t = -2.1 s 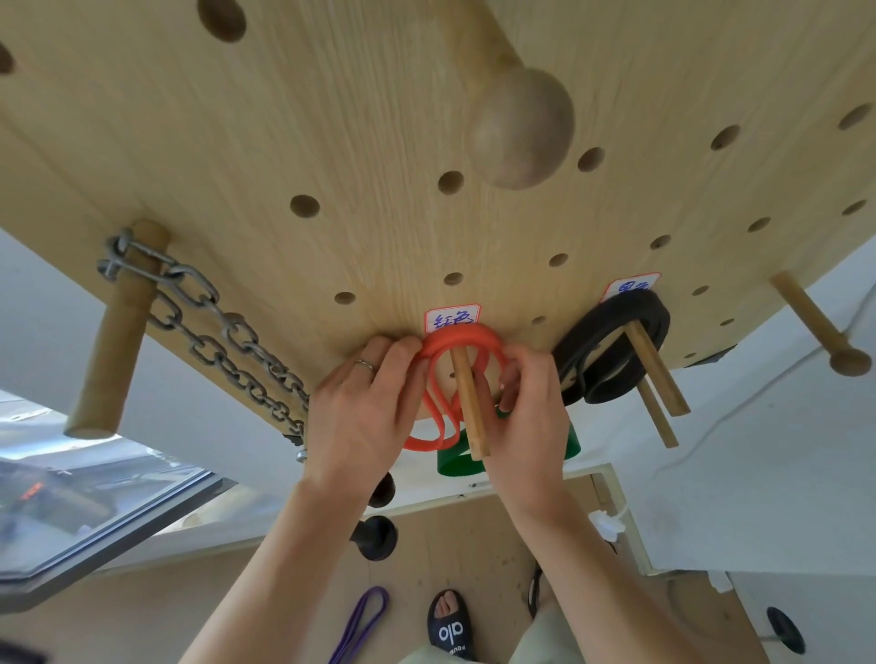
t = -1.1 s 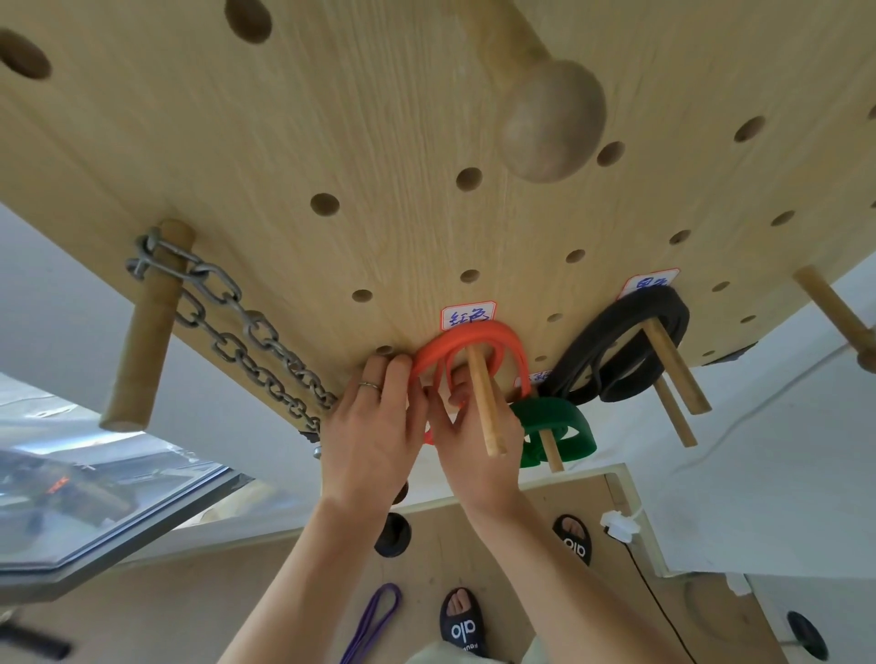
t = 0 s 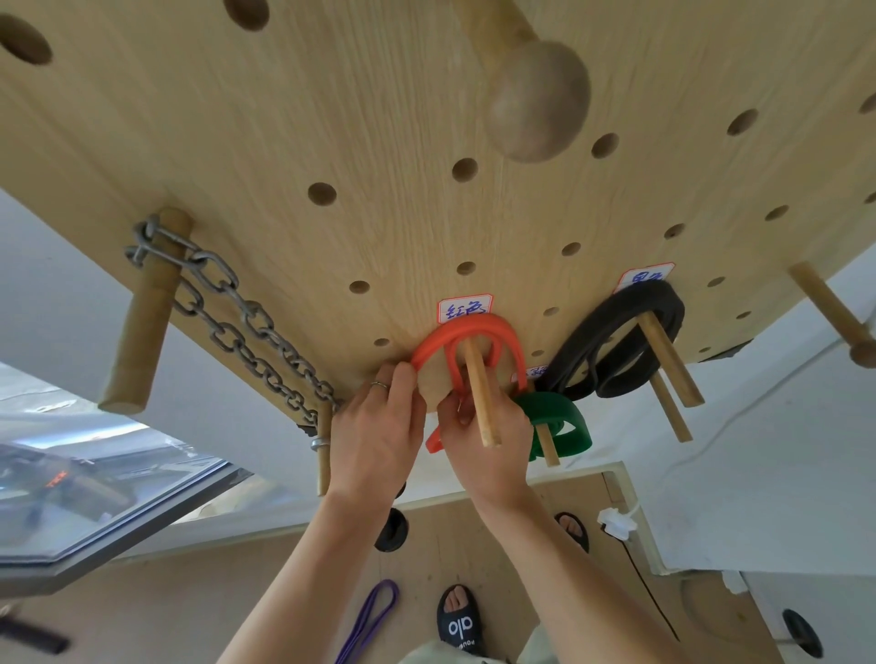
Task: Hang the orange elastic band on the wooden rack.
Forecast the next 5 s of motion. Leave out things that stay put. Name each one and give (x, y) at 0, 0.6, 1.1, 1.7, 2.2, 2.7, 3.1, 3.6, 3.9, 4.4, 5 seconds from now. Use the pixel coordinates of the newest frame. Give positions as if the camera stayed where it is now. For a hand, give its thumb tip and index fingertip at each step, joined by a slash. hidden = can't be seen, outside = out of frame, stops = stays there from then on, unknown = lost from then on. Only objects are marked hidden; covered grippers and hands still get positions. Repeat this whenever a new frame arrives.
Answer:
left hand: (399, 401)/(396, 395) (409, 380)/(392, 389) (433, 359)/(418, 337) (419, 372)/(416, 350) (407, 376)/(412, 348) (423, 369)/(414, 350) (431, 381)/(407, 356) (434, 391)/(403, 374) (441, 387)/(404, 370) (441, 340)/(451, 327) (448, 333)/(455, 324)
right hand: (456, 391)/(461, 399) (442, 394)/(462, 382) (496, 382)/(511, 379) (442, 397)/(451, 410) (447, 405)/(457, 408) (441, 404)/(453, 408) (470, 402)/(480, 401) (477, 387)/(492, 384) (480, 374)/(494, 377) (508, 341)/(507, 339) (501, 337)/(504, 328)

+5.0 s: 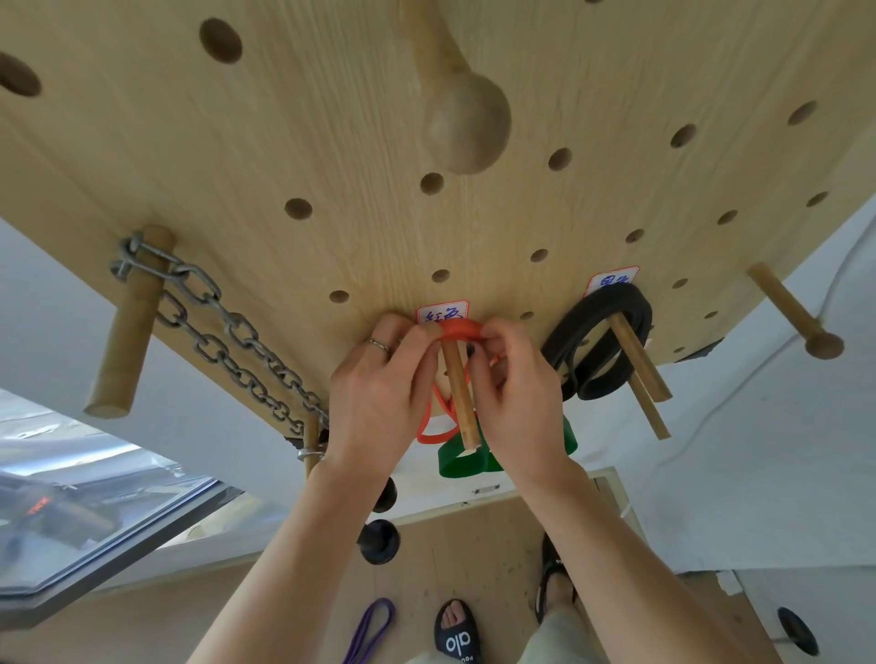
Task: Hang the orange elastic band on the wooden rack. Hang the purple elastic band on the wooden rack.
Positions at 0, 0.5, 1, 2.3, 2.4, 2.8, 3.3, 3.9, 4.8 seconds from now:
purple elastic band: (368, 631) (368, 631) (368, 631) outside outside outside outside (588, 589) (648, 447)
left hand: (428, 339)/(434, 330) (409, 399)/(411, 392) outside outside outside outside outside (641, 629)/(616, 618) (682, 454)/(678, 427)
right hand: (480, 342)/(482, 333) (467, 410)/(479, 407) outside/(349, 644) (357, 659)/(350, 661) outside outside outside (645, 595)/(644, 583) (707, 442)/(695, 421)

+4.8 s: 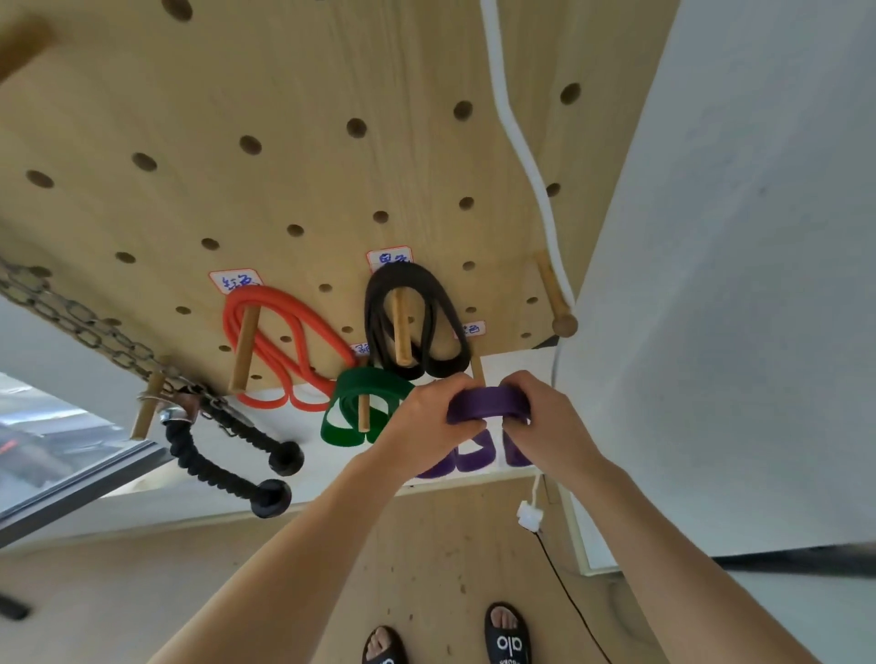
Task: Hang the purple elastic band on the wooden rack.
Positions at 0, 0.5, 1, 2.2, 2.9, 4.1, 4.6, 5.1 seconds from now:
purple elastic band: (479, 422) (474, 407) (477, 397) (467, 387) stops
left hand: (481, 424)/(481, 400) (470, 402)/(473, 384) (470, 394)/(470, 381) (461, 374)/(454, 355) (451, 405)/(443, 374) (438, 427)/(450, 391) (433, 409)/(433, 408) (456, 381)/(438, 369)
right hand: (511, 417)/(498, 396) (496, 389)/(491, 372) (488, 392)/(486, 368) (485, 370)/(482, 354) (488, 378)/(476, 357) stops

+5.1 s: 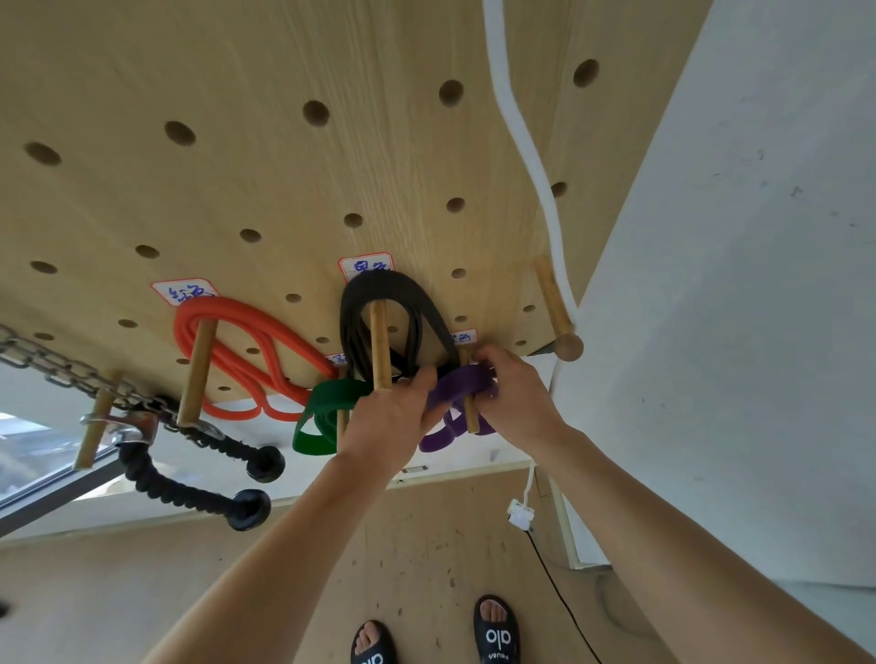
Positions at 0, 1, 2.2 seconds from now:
left hand: (444, 395)/(425, 381) (456, 374)/(448, 360) (450, 387)/(445, 374)

